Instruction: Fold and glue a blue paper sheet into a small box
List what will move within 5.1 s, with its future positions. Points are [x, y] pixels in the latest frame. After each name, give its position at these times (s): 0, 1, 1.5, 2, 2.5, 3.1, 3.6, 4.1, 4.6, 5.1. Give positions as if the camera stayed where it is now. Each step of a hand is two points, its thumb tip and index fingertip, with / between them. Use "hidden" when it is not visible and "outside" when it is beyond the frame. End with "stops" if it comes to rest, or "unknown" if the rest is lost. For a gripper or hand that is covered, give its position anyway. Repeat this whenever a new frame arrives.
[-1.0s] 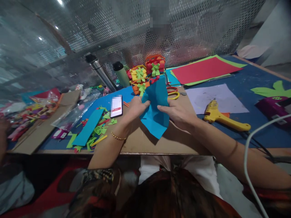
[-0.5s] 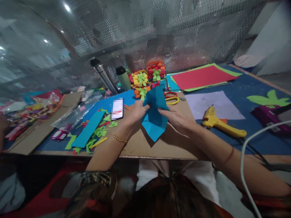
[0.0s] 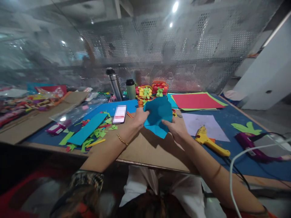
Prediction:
creased blue paper sheet: [158, 116] [168, 102] [160, 111] [164, 126] [165, 132] [163, 135] [163, 134] [164, 136] stops
yellow hot glue gun: [208, 140] [208, 140] [208, 140] [208, 140] [208, 140] [208, 140] [208, 140] [204, 137] [202, 136] [192, 129]
right hand: [158, 118]/[159, 118] [165, 115]/[169, 114] [164, 124]/[167, 121] [163, 147]/[158, 146] [163, 146]/[167, 151] [202, 134]/[198, 133] [208, 142]/[208, 138] [214, 147]/[214, 145] [211, 145]/[215, 134] [205, 140]/[209, 138]

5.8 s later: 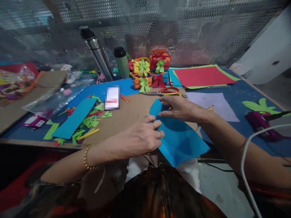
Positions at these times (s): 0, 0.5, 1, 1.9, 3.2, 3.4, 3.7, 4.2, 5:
creased blue paper sheet: [176, 136] [172, 134] [177, 137] [179, 136] [168, 114] stops
left hand: [159, 138]/[151, 144] [153, 135]/[150, 141] [164, 140]/[165, 138] [176, 124]/[175, 121] [159, 108]/[152, 115] [160, 109]/[153, 115] [162, 110]/[154, 116] [161, 110]/[153, 116] [159, 111]/[153, 116]
right hand: [159, 113]/[157, 106] [171, 114]/[164, 116] [169, 121]/[162, 123] [163, 118]/[163, 121] [159, 126]/[163, 129] [158, 128]/[161, 133] [158, 128]/[161, 131] [158, 128]/[162, 131] [159, 129]/[165, 132]

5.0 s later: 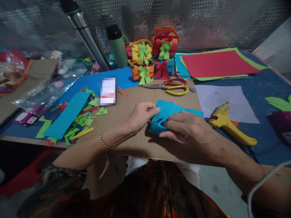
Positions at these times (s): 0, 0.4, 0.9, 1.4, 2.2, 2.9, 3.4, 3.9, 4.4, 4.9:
creased blue paper sheet: [172, 115] [177, 136] [177, 148] [177, 146] [171, 145] [171, 146] [173, 149] [172, 151] [165, 149] [154, 127]
left hand: [161, 109]/[153, 116] [165, 116]/[155, 121] [168, 123]/[156, 127] [167, 120]/[156, 126] [162, 120]/[159, 124] [165, 120]/[158, 125] [168, 117]/[156, 125] [166, 120]/[161, 127] [166, 122]/[159, 125] [137, 119]/[131, 110]
right hand: [159, 135]/[167, 136] [180, 108]/[178, 111] [169, 119]/[170, 122] [169, 115]/[168, 116] [170, 114]/[166, 122] [170, 118]/[165, 123] [167, 111]/[183, 123] [167, 118]/[170, 124] [167, 118]/[170, 124] [174, 115]/[172, 119]

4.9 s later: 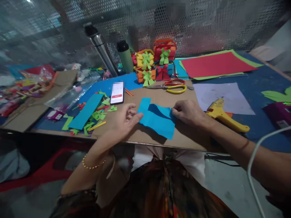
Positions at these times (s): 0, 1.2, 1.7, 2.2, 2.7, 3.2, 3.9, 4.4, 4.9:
creased blue paper sheet: [156, 119] [158, 123] [157, 126] [156, 126] [153, 123] [154, 122] [154, 125] [154, 125] [154, 128]
left hand: [142, 109]/[137, 105] [148, 121]/[150, 103] [145, 122]/[154, 106] [153, 111]/[148, 113] [154, 109]/[147, 113] [151, 109]/[147, 110] [147, 112]/[145, 111] [137, 123]/[129, 128] [133, 125]/[128, 131]
right hand: [174, 110]/[173, 114] [161, 105]/[157, 106] [156, 105]/[153, 103] [156, 108]/[152, 104] [160, 103]/[153, 104] [160, 103]/[153, 103] [156, 103]/[154, 106] [155, 106]/[156, 110] [156, 109]/[157, 114]

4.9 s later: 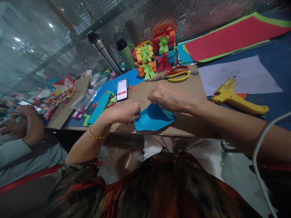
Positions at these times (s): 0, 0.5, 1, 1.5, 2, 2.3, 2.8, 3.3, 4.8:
creased blue paper sheet: [155, 118] [156, 118] [157, 119] [158, 121] [158, 122] [157, 126] [160, 123] [152, 119] [171, 126]
left hand: [135, 117]/[130, 123] [147, 109]/[141, 116] [146, 110]/[142, 115] [145, 111]/[143, 114] [146, 113]/[140, 117] [149, 112]/[144, 115] [147, 111]/[143, 117] [141, 111]/[138, 116] [167, 107]/[154, 107]
right hand: [155, 100]/[157, 105] [155, 99]/[159, 105] [154, 101]/[155, 103] [154, 101]/[158, 106] [156, 101]/[159, 106] [153, 102]/[159, 108] [154, 99]/[154, 100] [165, 105]/[165, 110] [169, 102]/[166, 98]

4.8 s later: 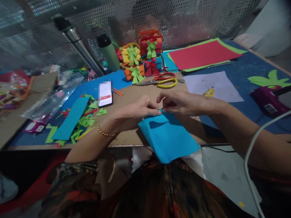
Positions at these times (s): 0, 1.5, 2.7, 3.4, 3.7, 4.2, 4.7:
creased blue paper sheet: [167, 136] [171, 127] [172, 128] [173, 125] [174, 127] [174, 132] [175, 132]
left hand: [162, 116]/[148, 117] [157, 111]/[148, 116] [160, 110]/[151, 118] [160, 108]/[150, 115] [162, 110]/[150, 117] [164, 115]/[155, 121] [163, 113]/[156, 120]
right hand: [163, 110]/[159, 106] [159, 105]/[159, 107] [160, 104]/[166, 107] [173, 112]/[160, 103] [170, 108]/[164, 110] [163, 108]/[162, 107] [163, 109]/[165, 110]

